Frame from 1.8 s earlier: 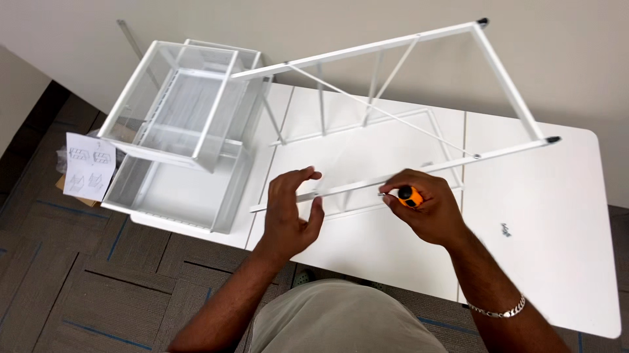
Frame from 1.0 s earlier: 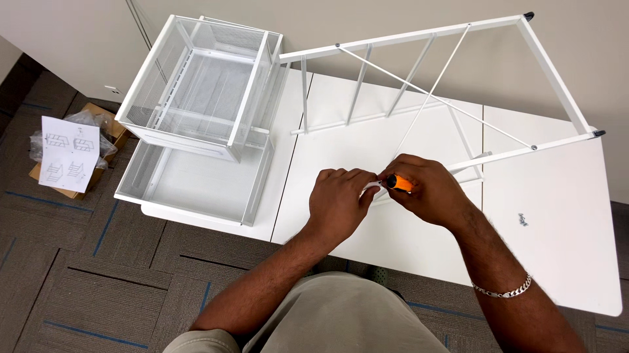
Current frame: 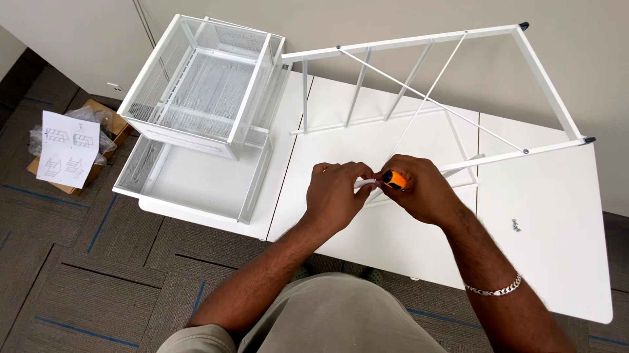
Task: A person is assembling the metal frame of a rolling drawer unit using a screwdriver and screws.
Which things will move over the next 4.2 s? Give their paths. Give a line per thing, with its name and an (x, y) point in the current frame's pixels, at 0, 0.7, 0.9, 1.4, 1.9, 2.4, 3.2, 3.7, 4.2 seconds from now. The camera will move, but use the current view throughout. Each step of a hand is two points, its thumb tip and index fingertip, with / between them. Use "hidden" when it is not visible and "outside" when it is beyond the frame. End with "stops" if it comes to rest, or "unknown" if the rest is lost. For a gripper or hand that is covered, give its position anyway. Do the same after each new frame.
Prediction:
white metal drawer frame: (421, 120) (423, 120) (422, 120) (423, 121) (425, 121) (434, 119) stops
orange and black screwdriver: (397, 180) (424, 172) (446, 141) (417, 145) (417, 148) (402, 159) (401, 143) (397, 147) (387, 142)
left hand: (367, 188)/(371, 178) (371, 184)/(376, 181) (371, 184)/(376, 182) (372, 185)/(374, 154) (372, 184)/(375, 159) (366, 180)/(378, 157) (405, 162)/(393, 130) (386, 156)/(396, 133) (378, 150)/(386, 135)
right hand: (384, 189)/(381, 185) (402, 170)/(395, 159) (466, 129)/(448, 103) (437, 137)/(432, 117) (431, 141)/(425, 122) (409, 146)/(395, 116) (395, 143)/(415, 119) (406, 141)/(395, 123) (398, 134)/(387, 118)

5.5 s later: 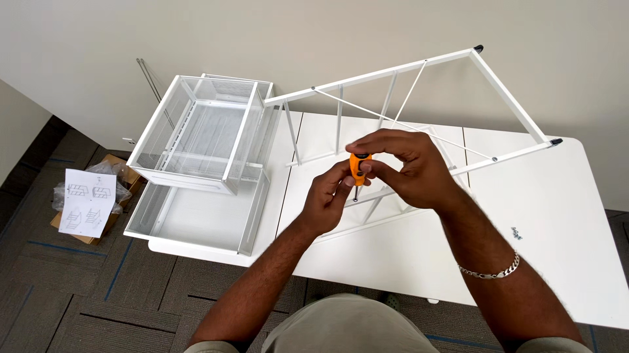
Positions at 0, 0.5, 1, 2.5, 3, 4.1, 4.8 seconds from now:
orange and black screwdriver: (359, 171) (359, 170) (360, 171) (362, 165) (358, 166) (353, 165) (365, 159)
left hand: (355, 178)/(366, 161) (350, 176)/(358, 159) (356, 182)/(363, 164) (356, 176)/(361, 162) (363, 183)/(351, 172) (354, 180)/(357, 169) (364, 184)/(364, 168)
right hand: (362, 161)/(352, 144) (358, 162)/(352, 141) (358, 160)/(351, 152) (365, 159)/(359, 139) (348, 164)/(359, 145) (348, 162)/(349, 145) (353, 155)/(368, 143)

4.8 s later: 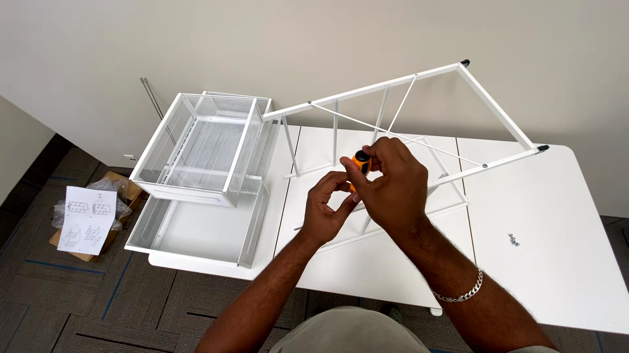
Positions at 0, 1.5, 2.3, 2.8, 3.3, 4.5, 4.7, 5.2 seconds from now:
white metal drawer frame: (390, 150) (399, 157) (400, 173) (391, 165) (417, 160) (398, 172) stops
orange and black screwdriver: (359, 170) (527, 245) (445, 286) (531, 260) (520, 250) (503, 140) (501, 140) (495, 141)
left hand: (359, 193)/(358, 178) (309, 168)/(300, 177) (300, 116)/(296, 121) (330, 116)/(330, 108) (463, 141)/(462, 133) (466, 145)/(467, 140) stops
right hand: (347, 165)/(361, 154) (516, 218)/(513, 215) (419, 290)/(427, 287) (511, 262)/(511, 264) (514, 249)/(511, 246) (490, 143)/(485, 139) (488, 145)/(485, 141) (485, 146)/(481, 140)

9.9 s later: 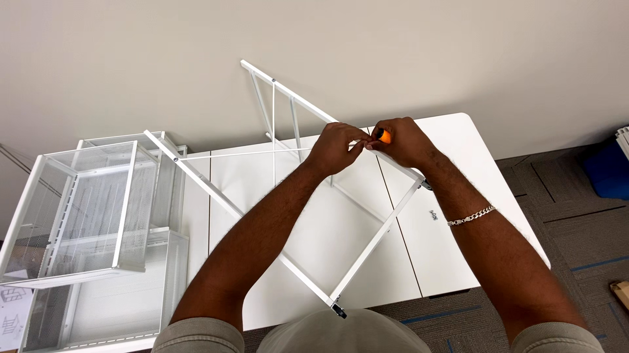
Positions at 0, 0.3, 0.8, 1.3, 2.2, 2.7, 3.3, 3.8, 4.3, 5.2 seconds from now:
orange and black screwdriver: (385, 136) (389, 136) (403, 98) (393, 105) (379, 117) (375, 110) (378, 106) (377, 106) (383, 113) (389, 110)
right hand: (373, 148)/(374, 144) (376, 146)/(376, 138) (416, 72)/(414, 74) (399, 83)/(397, 83) (367, 100)/(390, 104) (372, 105)/(383, 86) (373, 104)/(388, 86) (368, 104)/(387, 85) (376, 97)/(393, 91) (388, 101)/(397, 88)

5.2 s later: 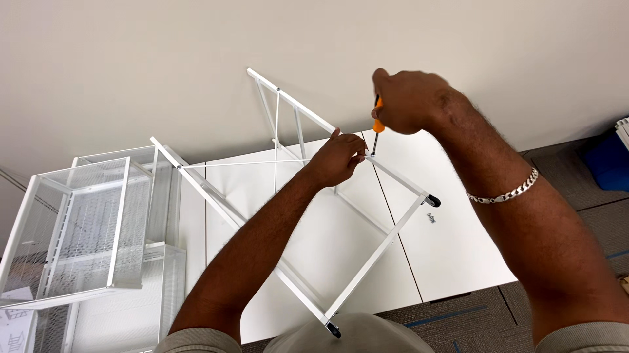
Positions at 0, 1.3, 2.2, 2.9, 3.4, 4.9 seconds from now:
left hand: (362, 159)/(358, 159) (386, 139)/(378, 120) (379, 133)/(379, 120) (382, 136)/(383, 120) (382, 137)/(383, 126) (371, 128)/(386, 124)
right hand: (377, 110)/(386, 96) (373, 112)/(394, 100) (369, 107)/(394, 102) (376, 110)/(401, 106) (374, 107)/(397, 101) (369, 104)/(395, 106)

